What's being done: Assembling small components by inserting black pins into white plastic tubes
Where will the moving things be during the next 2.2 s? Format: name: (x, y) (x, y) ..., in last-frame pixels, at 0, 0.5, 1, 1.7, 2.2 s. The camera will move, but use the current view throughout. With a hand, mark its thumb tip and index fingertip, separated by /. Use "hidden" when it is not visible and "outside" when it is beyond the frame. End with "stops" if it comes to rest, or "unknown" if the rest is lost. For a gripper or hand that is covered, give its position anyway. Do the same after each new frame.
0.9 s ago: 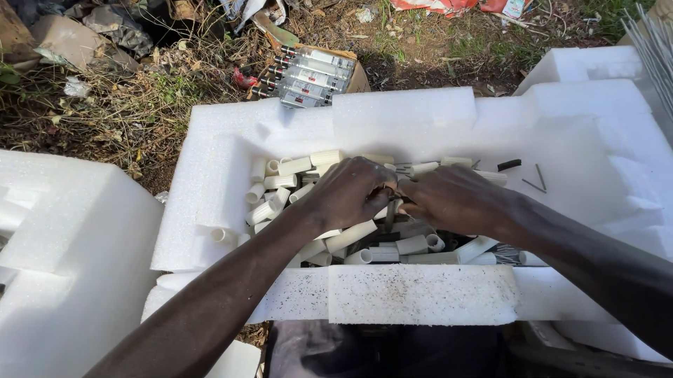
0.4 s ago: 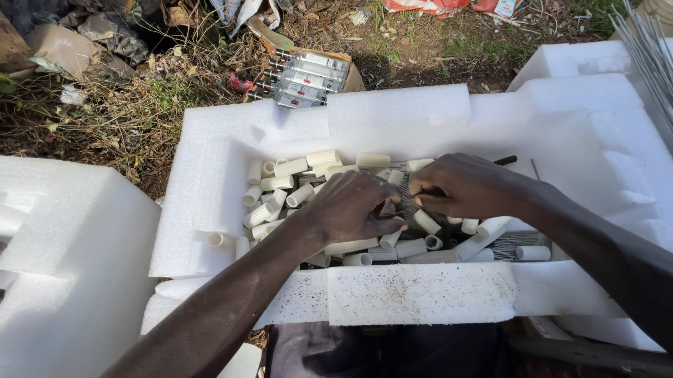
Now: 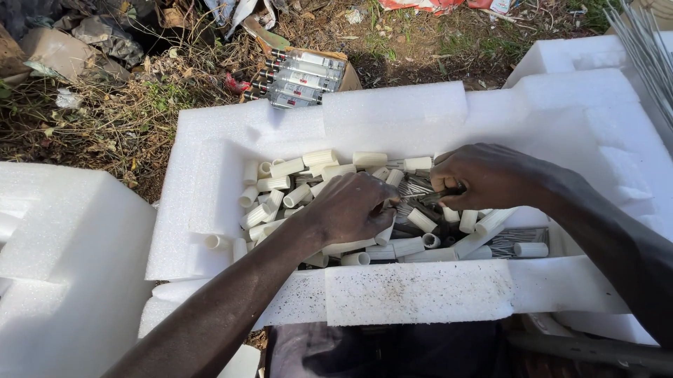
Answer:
small black pins: (440, 195) hidden hidden (455, 149) (437, 178)
left hand: (390, 211)/(395, 206) (394, 209)/(384, 211) (394, 212)/(391, 211) (394, 217)/(399, 211) (409, 185)/(419, 177)
right hand: (445, 202)/(447, 196) (430, 202)/(416, 194) (430, 205)/(419, 196) (435, 158)/(437, 169) (427, 189)/(436, 174)

